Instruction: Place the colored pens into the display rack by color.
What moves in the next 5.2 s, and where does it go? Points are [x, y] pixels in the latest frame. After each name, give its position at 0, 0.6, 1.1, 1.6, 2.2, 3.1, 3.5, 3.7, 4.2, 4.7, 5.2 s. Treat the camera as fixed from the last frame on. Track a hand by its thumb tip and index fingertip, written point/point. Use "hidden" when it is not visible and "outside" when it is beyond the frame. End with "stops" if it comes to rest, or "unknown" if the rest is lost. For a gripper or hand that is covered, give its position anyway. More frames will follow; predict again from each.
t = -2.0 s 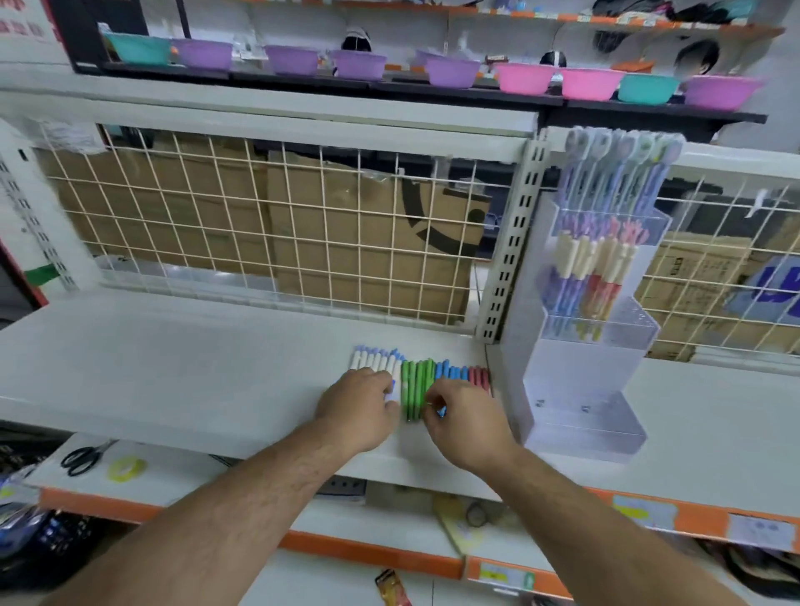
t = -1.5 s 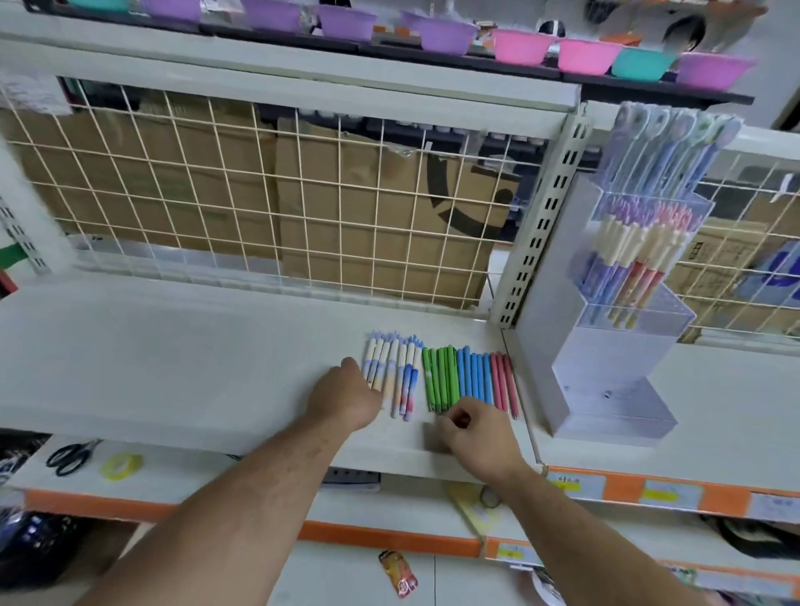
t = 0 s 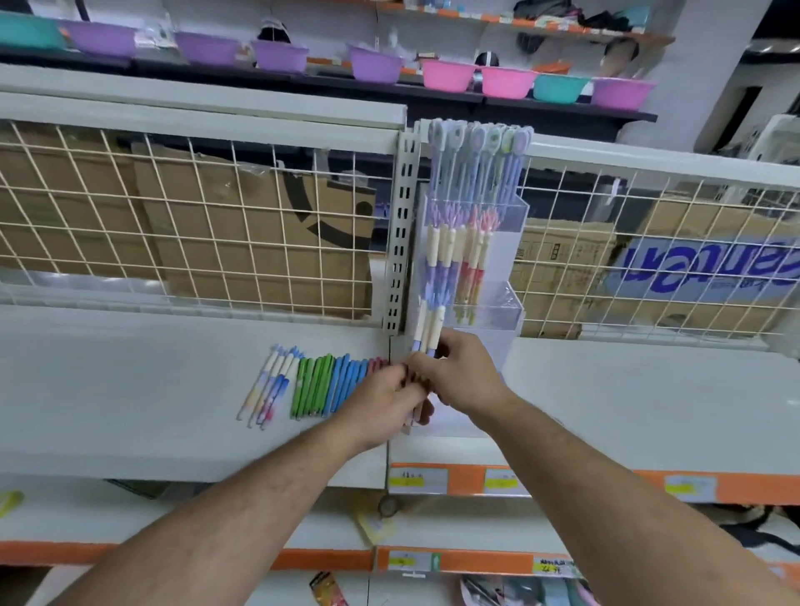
cream pen with pale blue and orange barrel: [434, 337] [520, 305] [530, 238] [497, 257] [495, 258] [495, 258] [495, 258] hidden hidden hidden hidden
cream pen with pale blue and orange barrel: [426, 337] [483, 329] [470, 335] [477, 334] [478, 331] [538, 241] [516, 250] [508, 257] stops
cream pen with pale blue and orange barrel: [418, 337] [468, 328] [454, 335] [462, 337] [461, 334] [462, 337] [464, 334] [464, 334] [464, 334] [472, 333] [527, 253]
left hand: [420, 385]/[432, 390] [478, 363]/[488, 367] [463, 365]/[474, 368] [467, 367]/[479, 370] [466, 366]/[477, 368] [466, 363]/[481, 363] [467, 364]/[480, 364] [466, 363]/[481, 364] [466, 363]/[480, 363] [477, 358]/[493, 363] [470, 378]/[467, 367]
right hand: [413, 358]/[419, 363] [511, 315]/[518, 329] [522, 243]/[517, 256] [490, 264]/[495, 281] [508, 277]/[501, 283] [529, 237]/[532, 246] [509, 245]/[509, 253] [501, 257]/[501, 270] [505, 273]/[504, 283] [471, 341]/[486, 342] [534, 246]/[527, 242]

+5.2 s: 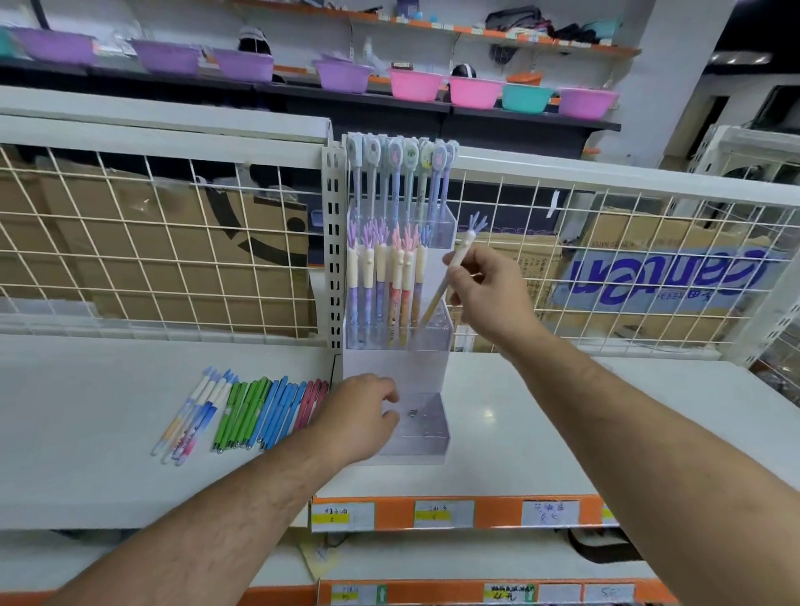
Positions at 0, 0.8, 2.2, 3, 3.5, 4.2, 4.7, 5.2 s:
cream pen with pale blue and orange barrel: [449, 272] [422, 284] [418, 288] hidden hidden hidden hidden hidden
cream pen with pale blue and orange barrel: [182, 411] [182, 411] [182, 411] [182, 411] [181, 390] [190, 386] [170, 376] [197, 400]
cream pen with pale blue and orange barrel: [192, 416] [192, 416] [192, 416] [192, 416] [189, 393] [199, 387] [177, 377] [198, 405]
cream pen with bright blue and pink barrel: [206, 419] [206, 419] [206, 419] [206, 419] [201, 406] [209, 390] [182, 386] [198, 395]
cream pen with bright blue and pink barrel: [200, 415] [200, 415] [200, 415] [200, 415] [195, 404] [204, 389] [171, 384] [188, 397]
left hand: [398, 404]/[398, 391] [394, 413]/[392, 405] [312, 414]/[309, 412] [191, 408]/[164, 413] [189, 419]/[168, 414] [182, 418]/[183, 412] [165, 401]/[158, 402] [206, 414]/[195, 428]
right hand: [454, 266]/[445, 262] [425, 283]/[427, 285] [336, 406]/[341, 403] [208, 453]/[203, 465] [207, 451]/[212, 465] [213, 451]/[216, 466] [216, 450]/[217, 464] [231, 432]/[229, 444]

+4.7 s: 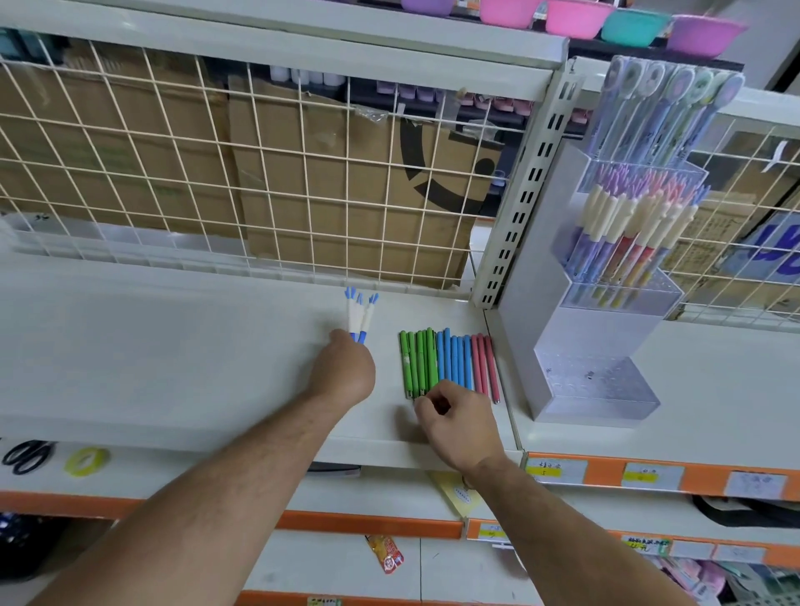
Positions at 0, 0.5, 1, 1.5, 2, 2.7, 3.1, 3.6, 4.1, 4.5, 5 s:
cream pen with pale blue and orange barrel: [356, 322] [408, 349] [527, 346] [660, 324] [740, 226] [700, 210] [708, 221] [677, 243] [690, 241] stops
cream pen with pale blue and orange barrel: [360, 324] [403, 354] [515, 347] [629, 325] [599, 321] [610, 324] [612, 323] [616, 323] [613, 324] [667, 310] [728, 222]
cream pen with bright blue and pink barrel: [364, 332] [400, 344] [506, 350] [622, 334] [597, 331] [602, 333] [605, 333] [610, 334] stops
cream pen with bright blue and pink barrel: [352, 330] [389, 345] [494, 348] [601, 333] [577, 332] stops
left hand: [352, 347]/[347, 347] [416, 364]/[409, 376] [522, 367]/[534, 396] [649, 340]/[654, 375] [605, 339]/[617, 359] [604, 365]/[628, 365] [610, 364]/[628, 366] [613, 366]/[631, 367] [605, 363]/[628, 367] [607, 369]/[637, 373] [603, 365]/[637, 372]
right hand: [422, 399]/[424, 412] [441, 383]/[442, 395] [518, 345]/[529, 368] [647, 318]/[663, 341] [730, 232]/[727, 232] [692, 204]/[688, 210] [698, 208]/[698, 214] [668, 242]/[671, 251] [648, 301]/[661, 309] [653, 294]/[663, 309] [727, 208]/[720, 219]

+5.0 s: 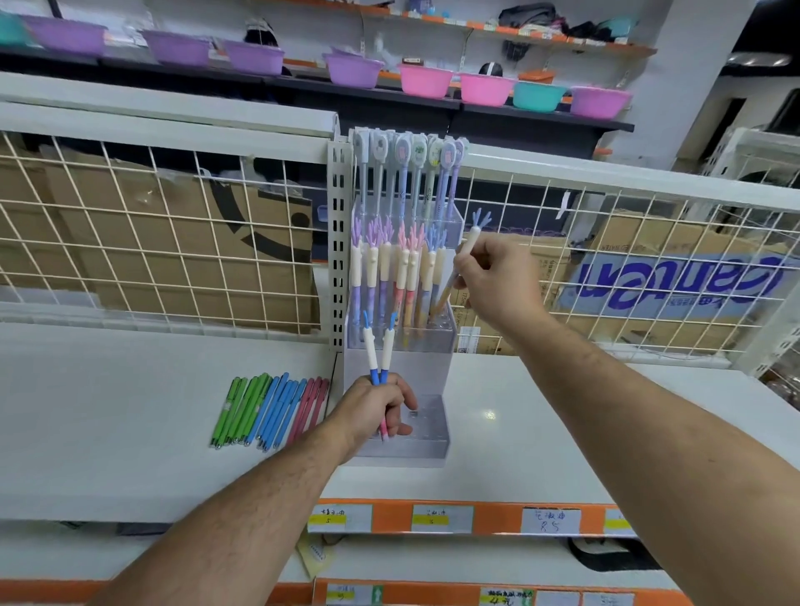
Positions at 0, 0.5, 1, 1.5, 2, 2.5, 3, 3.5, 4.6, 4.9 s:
cream pen with pale blue and orange barrel: [458, 265] [444, 281] stops
cream pen with bright blue and pink barrel: [384, 372] [385, 371] [410, 361] [487, 264] [457, 287] stops
cream pen with bright blue and pink barrel: [374, 372] [374, 371] [399, 364] [398, 377] [398, 377] [396, 376] [430, 355] [475, 269] [455, 291] [455, 291]
left hand: [392, 404]/[414, 409] [394, 401]/[414, 409] [417, 397]/[430, 402] [415, 403]/[424, 412] [416, 398]/[427, 409] [415, 394]/[428, 405] [440, 386]/[449, 390] [403, 409]/[401, 397] [403, 404]/[402, 394] [382, 402]/[379, 393]
right hand: [462, 252]/[456, 262] [435, 283]/[442, 301] [413, 366]/[421, 375] [485, 270]/[487, 276] [459, 289]/[461, 293] [461, 299]/[459, 302] [422, 358]/[432, 367] [465, 265]/[467, 281] [459, 329]/[466, 336] [428, 388]/[432, 394]

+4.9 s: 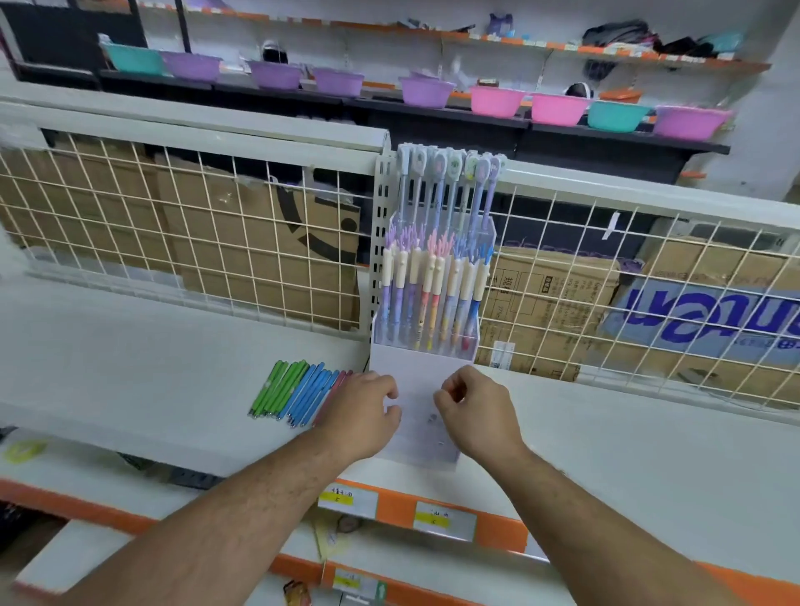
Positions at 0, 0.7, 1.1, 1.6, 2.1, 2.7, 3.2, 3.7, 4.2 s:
green pen: [280, 389] [280, 389] [280, 389] [269, 377] [272, 375] [269, 368] [297, 372] [345, 394] [387, 362]
green pen: [272, 389] [272, 389] [272, 389] [266, 374] [270, 373] [272, 367] [298, 370] [344, 395] [328, 389]
green pen: [265, 389] [265, 389] [265, 389] [259, 370] [262, 369] [267, 368] [288, 370] [337, 392] [321, 388]
left hand: [399, 399]/[397, 390] [257, 396]/[250, 398] [268, 397]/[244, 389] [255, 395]/[241, 389] [244, 398]/[249, 390] [241, 398]/[245, 389] [274, 388]/[274, 404] [336, 421]/[345, 419] [326, 417]/[328, 421]
right hand: [443, 391]/[446, 397] [277, 415]/[276, 413] [282, 420]/[276, 428] [285, 420]/[280, 429] [285, 420]/[282, 432] [286, 419]/[283, 431] [282, 409]/[276, 424] [340, 388]/[347, 408] [390, 353]/[388, 358]

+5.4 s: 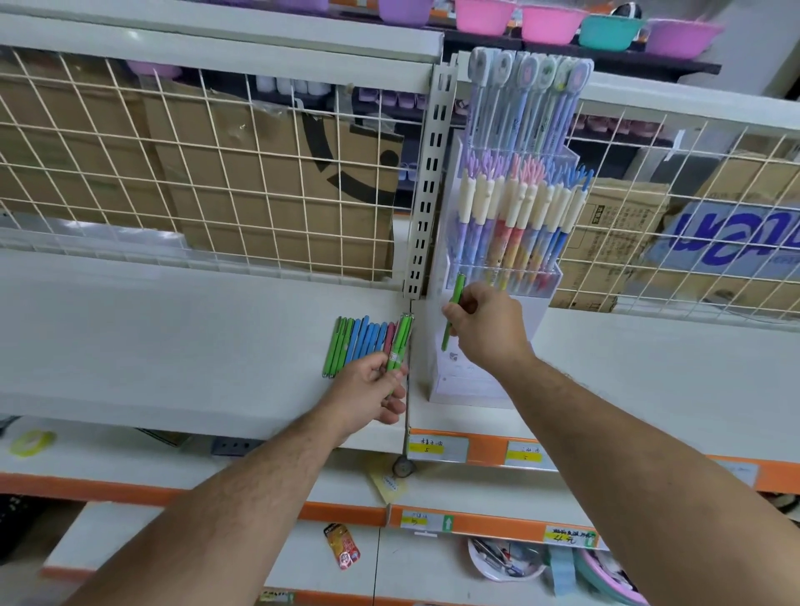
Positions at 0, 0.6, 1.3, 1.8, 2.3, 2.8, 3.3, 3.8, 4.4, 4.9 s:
green pen: [452, 311] [450, 329] stops
green pen: [402, 342] [401, 344] [409, 350] [473, 320] [459, 325] [453, 338] stops
right hand: [451, 299]/[457, 311] [447, 326]/[454, 334] [405, 356]/[405, 355] [477, 303]/[476, 315] [461, 315]/[465, 332] [452, 335]/[464, 352] [449, 331]/[459, 344] [453, 335]/[461, 358] [455, 338]/[462, 361] [447, 346]/[460, 360]

